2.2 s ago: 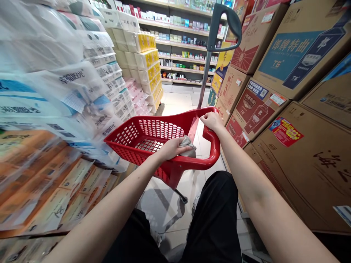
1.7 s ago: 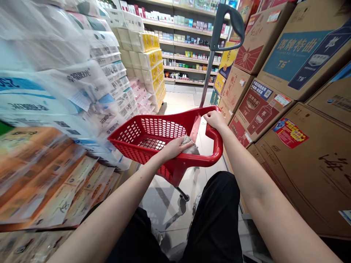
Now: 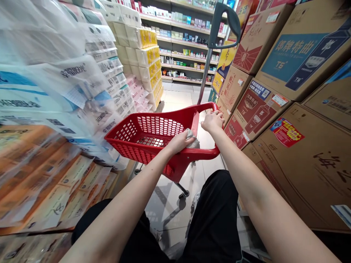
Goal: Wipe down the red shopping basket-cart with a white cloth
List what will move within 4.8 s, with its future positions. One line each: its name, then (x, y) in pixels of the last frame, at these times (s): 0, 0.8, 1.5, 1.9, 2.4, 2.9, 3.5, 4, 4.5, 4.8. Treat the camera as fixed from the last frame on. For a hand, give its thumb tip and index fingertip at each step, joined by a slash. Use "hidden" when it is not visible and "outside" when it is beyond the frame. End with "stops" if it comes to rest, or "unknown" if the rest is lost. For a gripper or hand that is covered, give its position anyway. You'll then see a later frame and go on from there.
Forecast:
white cloth: (190, 138) (197, 137) (196, 140) (183, 143) (187, 143) (189, 144) (180, 144) (186, 146) (175, 148) (180, 147)
left hand: (195, 139)/(190, 140) (202, 137)/(196, 137) (203, 146)/(196, 144) (180, 143)/(173, 144) (189, 146)/(193, 146) (193, 149)/(195, 145) (183, 147)/(186, 147) (186, 153)/(192, 144) (176, 157)/(183, 146) (183, 158)/(187, 145)

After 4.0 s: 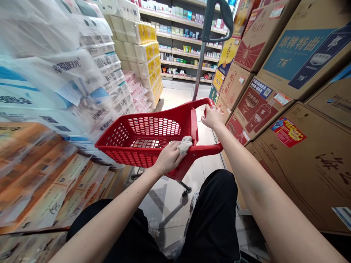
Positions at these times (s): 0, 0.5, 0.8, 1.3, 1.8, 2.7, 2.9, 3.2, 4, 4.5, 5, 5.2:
white cloth: (184, 145) (173, 148) (178, 147) (181, 146) (175, 147) (173, 143) (173, 144) (175, 144) (172, 140) (181, 140) (175, 143) (178, 145)
left hand: (185, 153)/(190, 144) (174, 157)/(181, 145) (181, 158)/(185, 144) (185, 152)/(184, 146) (178, 152)/(180, 145) (175, 148)/(177, 146) (176, 148)/(176, 147) (178, 148)/(177, 148) (175, 144)/(174, 144) (185, 142)/(182, 147) (179, 145)/(176, 151) (182, 146)/(177, 154)
right hand: (203, 116)/(207, 107) (202, 117)/(207, 108) (202, 117)/(207, 107) (203, 116)/(207, 107) (201, 117)/(206, 107) (197, 117)/(204, 105) (196, 118)/(204, 106) (198, 120)/(204, 109) (198, 123)/(201, 117) (200, 126)/(202, 118) (204, 126)/(206, 118) (205, 127)/(207, 119)

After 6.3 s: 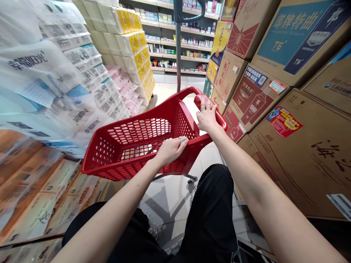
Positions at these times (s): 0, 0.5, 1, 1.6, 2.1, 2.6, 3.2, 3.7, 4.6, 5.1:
white cloth: (183, 140) (168, 145) (170, 146) (173, 144) (170, 147) (179, 142) (159, 149) (174, 144) (163, 146) (180, 142)
left hand: (187, 142)/(182, 150) (172, 146)/(167, 155) (175, 147)/(168, 156) (175, 145)/(171, 155) (174, 149)/(168, 157) (179, 139)/(177, 152) (163, 149)/(161, 158) (178, 142)/(174, 154) (168, 146)/(164, 154) (184, 142)/(181, 150)
right hand: (198, 122)/(199, 113) (197, 122)/(199, 113) (198, 122)/(200, 113) (199, 122)/(200, 113) (198, 122)/(200, 113) (198, 122)/(200, 112) (198, 122)/(200, 113) (198, 119)/(200, 112) (187, 130)/(190, 112) (188, 130)/(192, 112)

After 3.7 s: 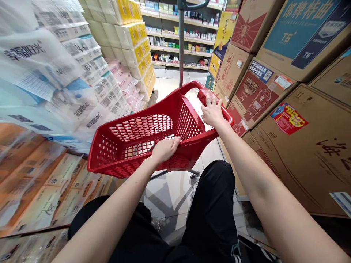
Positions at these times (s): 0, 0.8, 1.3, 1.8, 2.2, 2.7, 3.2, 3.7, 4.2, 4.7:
red shopping basket-cart: (157, 132) (161, 131) (161, 130) (162, 131) (162, 131) (163, 130) (164, 129) (163, 129) stops
white cloth: (177, 140) (165, 142) (182, 138) (182, 138) (184, 139) (165, 145) (169, 142) (180, 136) (178, 137) (163, 142)
left hand: (180, 138)/(175, 149) (170, 141)/(166, 149) (186, 138)/(183, 145) (184, 146)/(187, 139) (186, 144)/(187, 139) (168, 149)/(169, 143) (172, 147)/(170, 143) (178, 147)/(184, 138) (177, 141)/(179, 140) (160, 148)/(163, 145)
right hand: (201, 115)/(203, 108) (189, 125)/(192, 108) (190, 126)/(195, 108) (193, 124)/(198, 108) (193, 125)/(197, 108) unknown

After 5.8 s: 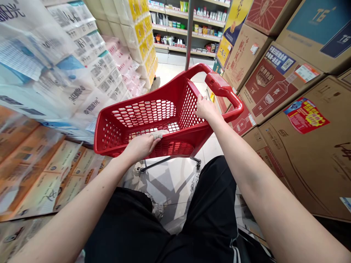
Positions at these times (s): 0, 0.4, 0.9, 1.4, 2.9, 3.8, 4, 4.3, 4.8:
red shopping basket-cart: (165, 119) (164, 120) (164, 120) (165, 121) (170, 123) stops
white cloth: (157, 135) (161, 134) (165, 130) (163, 131) (172, 132) (153, 138) (160, 137) (173, 133) (170, 134)
left hand: (161, 140)/(156, 144) (167, 135)/(161, 144) (170, 130)/(166, 139) (167, 130)/(162, 141) (176, 132)/(173, 141) (161, 138)/(155, 149) (168, 136)/(163, 146) (178, 133)/(172, 144) (168, 128)/(163, 140)
right hand: (198, 112)/(201, 94) (197, 112)/(201, 95) (197, 112)/(201, 94) (198, 113)/(202, 96) (203, 105)/(206, 97) stops

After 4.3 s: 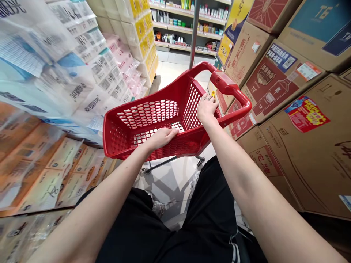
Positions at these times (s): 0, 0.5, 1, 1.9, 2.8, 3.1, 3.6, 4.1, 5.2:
white cloth: (174, 131) (170, 131) (173, 133) (179, 133) (170, 135) (160, 137) (166, 137) (181, 132) (161, 136)
left hand: (179, 131)/(173, 141) (168, 125)/(164, 137) (174, 139)/(177, 137) (176, 139)/(181, 131) (169, 140)/(173, 133) (158, 143)/(164, 135) (166, 142)/(163, 142) (178, 138)/(183, 131) (158, 143)/(159, 140)

